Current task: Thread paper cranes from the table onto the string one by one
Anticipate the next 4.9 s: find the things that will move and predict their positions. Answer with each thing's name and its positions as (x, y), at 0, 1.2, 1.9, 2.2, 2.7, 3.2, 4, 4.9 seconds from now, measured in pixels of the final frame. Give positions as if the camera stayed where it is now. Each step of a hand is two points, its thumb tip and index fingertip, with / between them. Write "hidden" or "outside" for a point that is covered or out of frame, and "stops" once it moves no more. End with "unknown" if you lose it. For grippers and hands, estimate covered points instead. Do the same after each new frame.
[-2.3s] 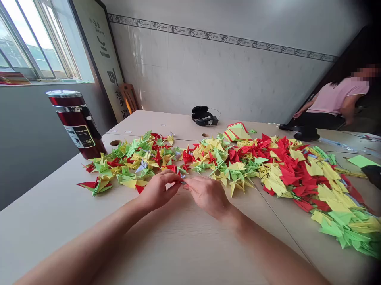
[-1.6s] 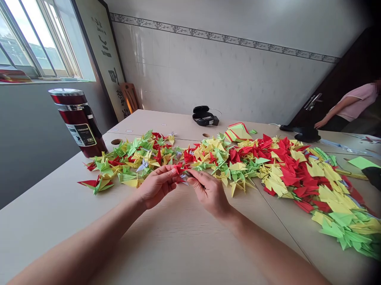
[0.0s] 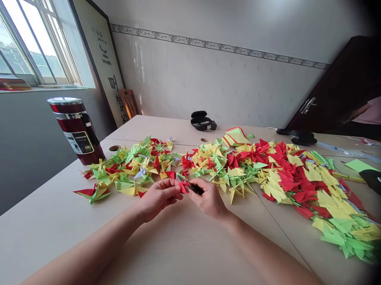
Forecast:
small black thread snips: (195, 188) (210, 170) (193, 185) (192, 190) (191, 190) (191, 189) stops
yellow paper crane: hidden hidden (170, 179) (172, 185) (173, 186) (174, 186) (174, 179) (175, 181)
left hand: (182, 186)/(180, 186) (158, 166)/(161, 164) (171, 178)/(169, 172) (175, 183)/(173, 176) (177, 185)/(173, 179) (177, 186)/(174, 180) (174, 180)/(172, 171) (177, 183)/(175, 174)
right hand: (187, 187)/(187, 187) (203, 169)/(204, 165) (185, 187)/(182, 176) (183, 191)/(179, 186) (183, 191)/(178, 185) (184, 191)/(177, 185) (187, 188)/(181, 179) (186, 189)/(179, 180)

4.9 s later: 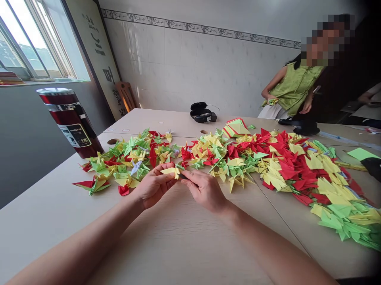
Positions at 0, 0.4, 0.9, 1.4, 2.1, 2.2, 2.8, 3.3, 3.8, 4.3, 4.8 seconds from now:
small black thread snips: (188, 177) (190, 177) (190, 183) (220, 155) (203, 167) (203, 167) (194, 174) (192, 175) stops
yellow paper crane: (173, 172) (172, 171) (174, 177) (215, 145) hidden hidden hidden hidden hidden hidden hidden
left hand: (175, 174)/(173, 165) (173, 171)/(171, 164) (181, 178)/(175, 173) (176, 175)/(177, 171) (175, 185)/(179, 173) (175, 184)/(178, 175) (175, 177)/(179, 179) (177, 170)/(176, 171) (173, 169)/(171, 167) (176, 173)/(173, 166) (178, 174)/(174, 167)
right hand: (184, 180)/(177, 171) (185, 178)/(180, 169) (186, 183)/(182, 182) (214, 155)/(213, 152) (202, 168)/(201, 166) (202, 168)/(201, 165) (189, 176)/(186, 168) (184, 177)/(182, 167) (184, 179)/(179, 172) stops

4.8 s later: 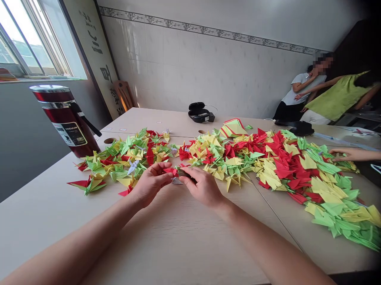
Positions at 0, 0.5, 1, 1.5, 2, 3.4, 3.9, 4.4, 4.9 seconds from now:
small black thread snips: (188, 176) (187, 181) (192, 175) (190, 176) (187, 178) (225, 151) (204, 166) (204, 167) (199, 170)
red paper crane: (172, 172) (175, 181) (178, 174) (174, 172) (175, 176) (218, 148) hidden hidden hidden
left hand: (175, 173)/(171, 166) (175, 181)/(178, 173) (180, 178)/(174, 167) (175, 176)/(175, 173) (172, 176)/(176, 172) (174, 180)/(178, 180) (172, 178)/(175, 179) (152, 157)/(156, 155) (151, 162)/(154, 159)
right hand: (181, 176)/(177, 170) (176, 183)/(175, 181) (183, 175)/(183, 174) (181, 180)/(180, 169) (182, 178)/(176, 173) (219, 150)/(219, 148) (194, 169)/(192, 160) (190, 168)/(192, 160) (186, 172)/(187, 167)

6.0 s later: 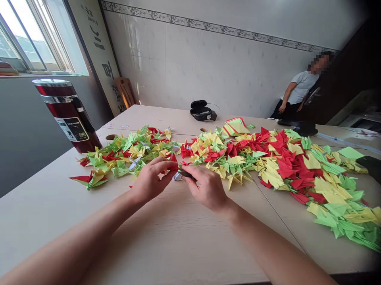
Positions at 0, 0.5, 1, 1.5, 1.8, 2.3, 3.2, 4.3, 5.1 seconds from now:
small black thread snips: (187, 174) (185, 174) (184, 175) (192, 172) (189, 173) (192, 173) (225, 152) (196, 168) (176, 150)
red paper crane: (173, 163) (176, 163) (176, 165) (176, 163) (173, 162) (178, 167) (214, 145) hidden hidden
left hand: (175, 171)/(179, 167) (176, 172)/(181, 172) (178, 174)/(181, 173) (171, 164)/(169, 162) (170, 163)/(168, 162) (174, 168)/(172, 166) (178, 170)/(176, 169) (173, 179)/(177, 179) (167, 180)/(167, 185)
right hand: (186, 176)/(179, 168) (187, 176)/(178, 171) (186, 176)/(177, 173) (186, 172)/(181, 162) (185, 175)/(179, 165) (185, 173)/(183, 166) (216, 148)/(216, 152) (190, 169)/(186, 163) (176, 157)/(175, 155)

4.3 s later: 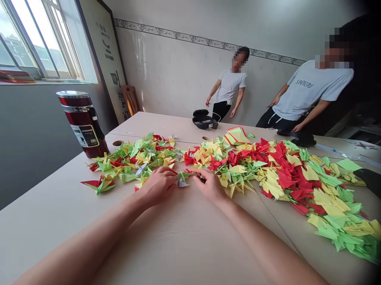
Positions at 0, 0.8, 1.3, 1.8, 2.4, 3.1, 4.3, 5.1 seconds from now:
small black thread snips: (200, 177) (180, 158) (193, 156) (192, 176) (195, 175) (190, 176) (193, 175) (189, 176)
green paper crane: hidden hidden (184, 154) (182, 169) (180, 173) (172, 165) (175, 166) (177, 168)
left hand: (178, 186)/(182, 187) (172, 187)/(172, 192) (168, 172)/(168, 176) (178, 178)/(180, 176) (181, 177)/(184, 169) (174, 166)/(173, 167) (178, 169)/(175, 171) (181, 175)/(177, 175)
right hand: (195, 177)/(190, 170) (180, 164)/(179, 162) (184, 160)/(185, 158) (181, 177)/(180, 170) (184, 175)/(181, 170) (182, 176)/(179, 166) (187, 174)/(180, 165) (185, 176)/(180, 169)

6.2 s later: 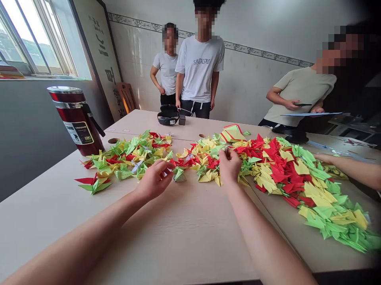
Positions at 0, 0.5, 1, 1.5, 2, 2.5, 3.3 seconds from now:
small black thread snips: (228, 153) (186, 176) stops
green paper crane: (221, 148) (229, 160) stops
green paper crane: (179, 174) (176, 174) (174, 171) (171, 172) (170, 172) (170, 170) (173, 173)
left hand: (173, 173)/(175, 171) (172, 175)/(176, 170) (172, 173)/(179, 165) (169, 169)/(172, 168) (174, 166)/(173, 167) (172, 164)/(171, 164) (175, 167)/(172, 167)
right hand: (221, 149)/(220, 151) (181, 177)/(175, 168) (178, 174)/(174, 167) (178, 174)/(176, 165) (175, 176)/(173, 166) (180, 173)/(174, 164) (179, 174)/(175, 165)

